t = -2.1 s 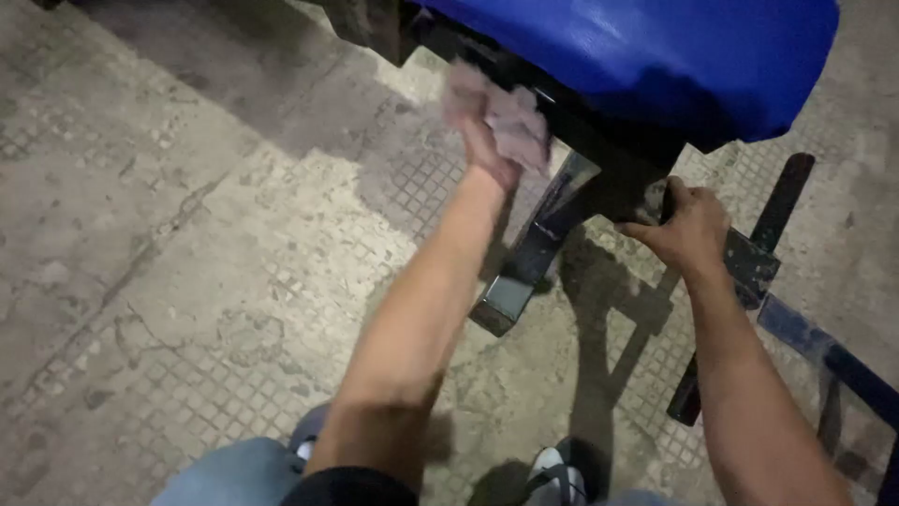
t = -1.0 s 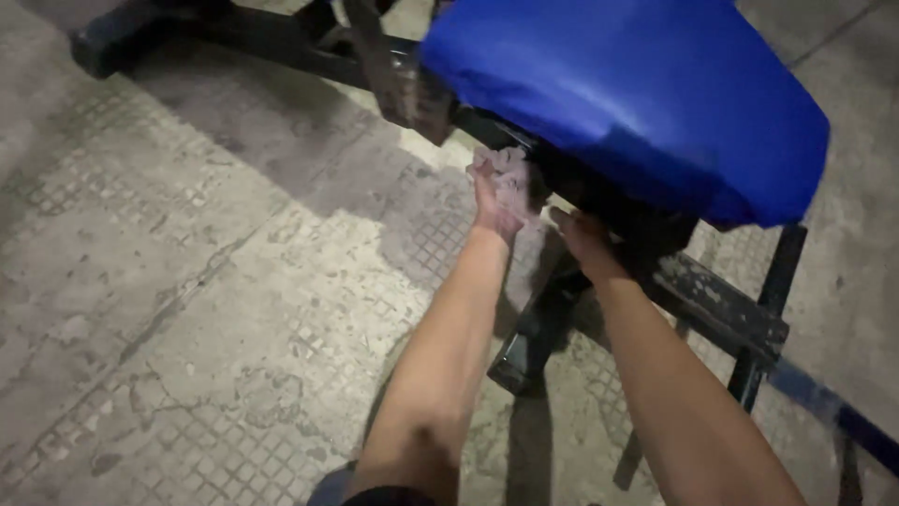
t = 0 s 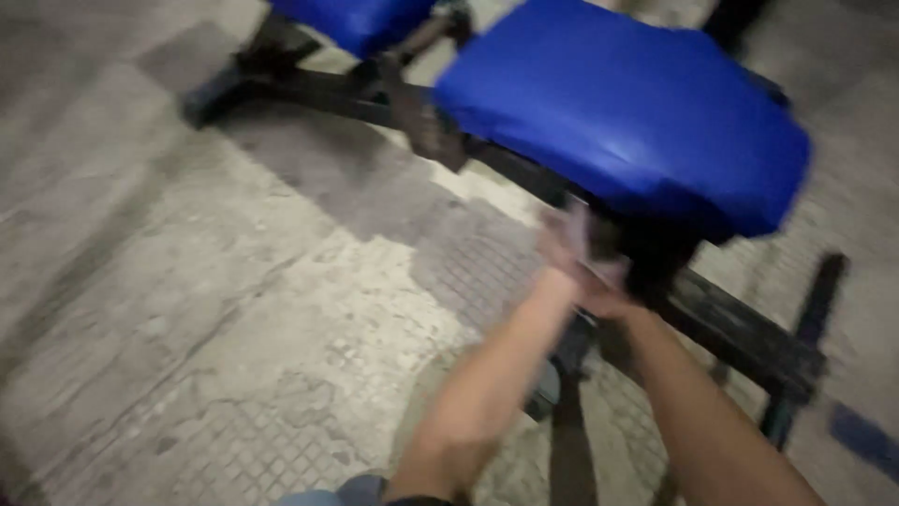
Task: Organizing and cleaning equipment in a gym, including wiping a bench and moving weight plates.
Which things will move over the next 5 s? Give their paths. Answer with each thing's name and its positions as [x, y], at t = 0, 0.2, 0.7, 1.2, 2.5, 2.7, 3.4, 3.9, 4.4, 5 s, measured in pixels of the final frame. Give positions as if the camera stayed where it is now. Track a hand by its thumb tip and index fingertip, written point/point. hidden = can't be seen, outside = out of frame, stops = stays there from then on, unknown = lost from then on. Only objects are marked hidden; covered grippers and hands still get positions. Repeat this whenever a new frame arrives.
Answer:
pinkish cleaning cloth: [587, 246] [592, 248] [563, 222] [572, 234] [459, 211] [454, 194] [471, 283] [481, 300] [547, 303] [243, 426]
left hand: [525, 203]/[561, 193] [543, 215]/[572, 221] [547, 193]/[599, 202] [567, 198]/[586, 210] [450, 195]/[456, 195] [441, 179]/[448, 182] [432, 281]/[463, 271] [411, 304]/[419, 314] [463, 281]/[491, 244] outside
right hand: [545, 279]/[571, 232] [550, 280]/[571, 237] [593, 305]/[606, 270] [566, 282]/[571, 265] [498, 228]/[487, 219] [497, 222]/[484, 205] [568, 326]/[500, 300] [566, 297]/[554, 297] [599, 264]/[545, 282] [384, 299]/[260, 383]

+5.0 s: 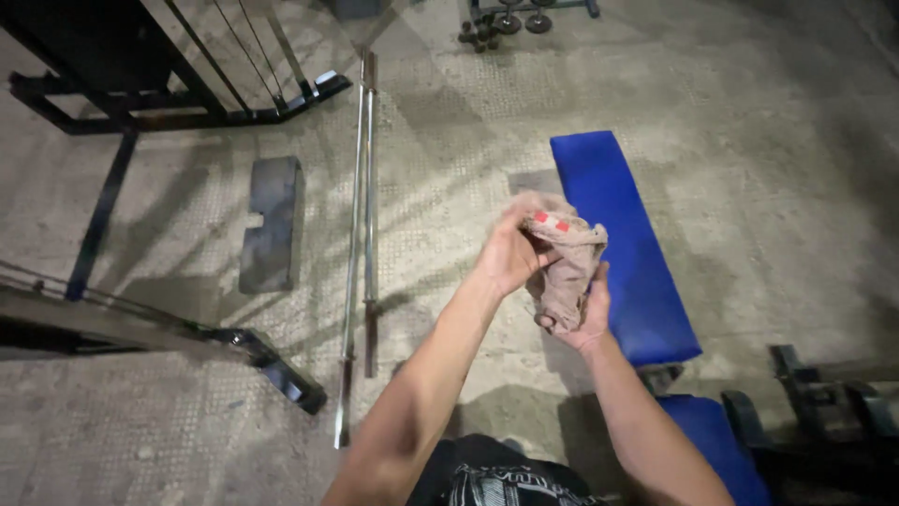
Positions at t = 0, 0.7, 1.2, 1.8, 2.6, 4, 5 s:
pinkish cleaning cloth: [562, 260] [372, 63] outside outside [639, 37] hidden hidden
left hand: [519, 199]/[552, 201] [477, 143]/[491, 158] [509, 85]/[519, 98] [548, 67]/[548, 69] [620, 73]/[612, 83] outside outside
right hand: [610, 261]/[552, 257] [529, 178]/[473, 179] [555, 120]/[519, 117] [571, 82]/[561, 84] [624, 130]/[621, 133] outside outside

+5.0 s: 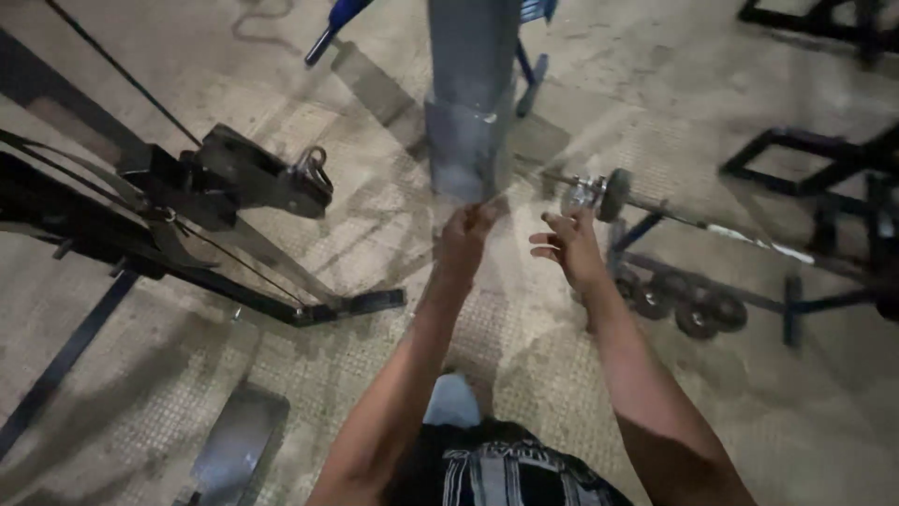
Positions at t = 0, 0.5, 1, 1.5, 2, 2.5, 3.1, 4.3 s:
left hand: [487, 212]/[480, 203] [439, 104]/[435, 99] [314, 45]/[309, 53] [153, 62]/[141, 69] [38, 58]/[30, 79] outside/[3, 117] outside outside
right hand: [551, 216]/[562, 213] [477, 106]/[475, 109] [338, 39]/[340, 37] [170, 11]/[172, 15] [16, 50]/[14, 55] outside outside outside

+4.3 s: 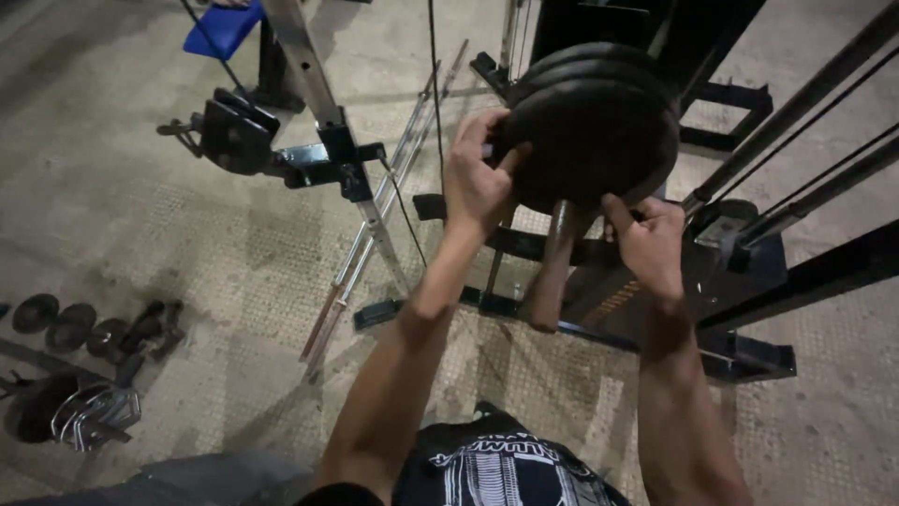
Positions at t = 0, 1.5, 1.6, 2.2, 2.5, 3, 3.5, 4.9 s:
black round weight plate: [586, 148] [608, 174] [601, 173] [586, 195] [570, 201] [584, 218] [756, 238] outside
left hand: [524, 147]/[507, 115] [585, 155]/[560, 133] [583, 154]/[557, 134] [568, 172]/[534, 153] [551, 179]/[516, 163] [585, 200]/[542, 167] [784, 196]/[727, 183] outside
right hand: [610, 200]/[612, 221] [623, 211]/[619, 220] [618, 213]/[617, 220] [599, 229]/[602, 235] [584, 237]/[582, 245] [589, 252]/[599, 230] [771, 272]/[744, 283] outside

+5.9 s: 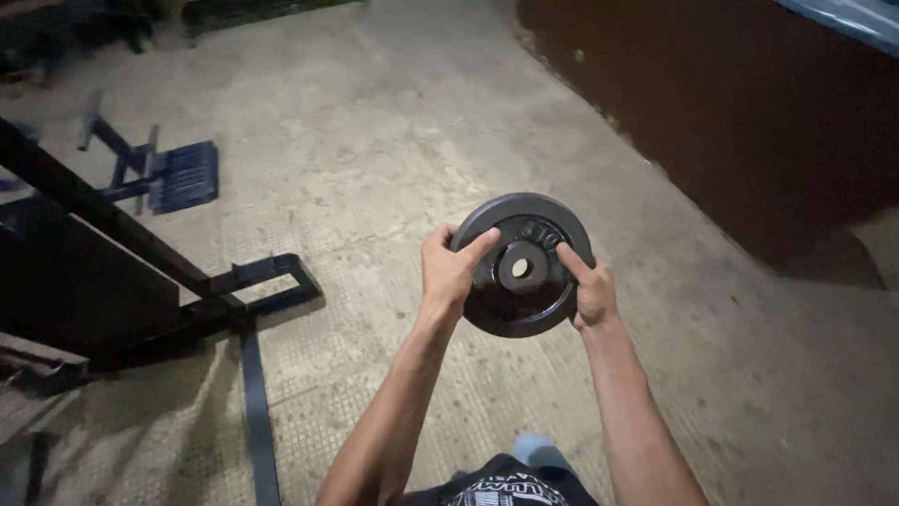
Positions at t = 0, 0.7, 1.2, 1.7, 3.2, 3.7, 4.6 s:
black round weight plate: [520, 264] [389, 96] [319, 41] [243, 11] outside outside outside
left hand: [493, 230]/[476, 237] [362, 63]/[353, 76] [290, 6]/[283, 20] outside outside outside outside
right hand: [561, 248]/[552, 241] [414, 65]/[402, 67] [333, 9]/[324, 18] outside outside outside outside

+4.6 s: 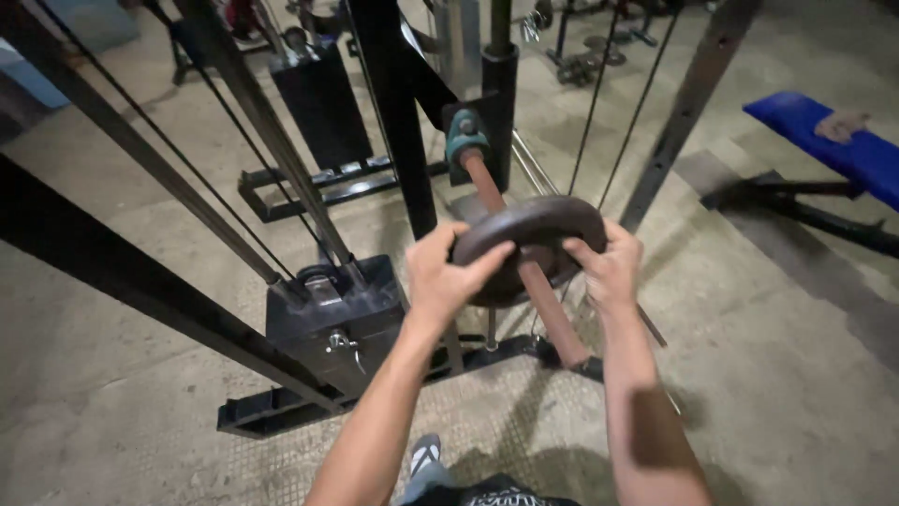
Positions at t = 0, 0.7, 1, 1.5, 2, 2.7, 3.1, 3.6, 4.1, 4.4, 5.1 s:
black round weight plate: [528, 250] [497, 176] [495, 189] [495, 189] hidden hidden hidden hidden hidden hidden hidden
left hand: [505, 247]/[471, 233] [477, 166]/[439, 128] [470, 195]/[399, 152] [386, 283]/[311, 255] [85, 446]/outside outside outside outside outside outside outside
right hand: [567, 243]/[573, 218] [524, 168]/[536, 167] [525, 201]/[549, 195] [445, 267]/[461, 251] [205, 361]/[224, 324] outside/[18, 256] outside/[11, 172] outside/[32, 105] [111, 43]/[135, 47] [125, 14]/[151, 15] outside

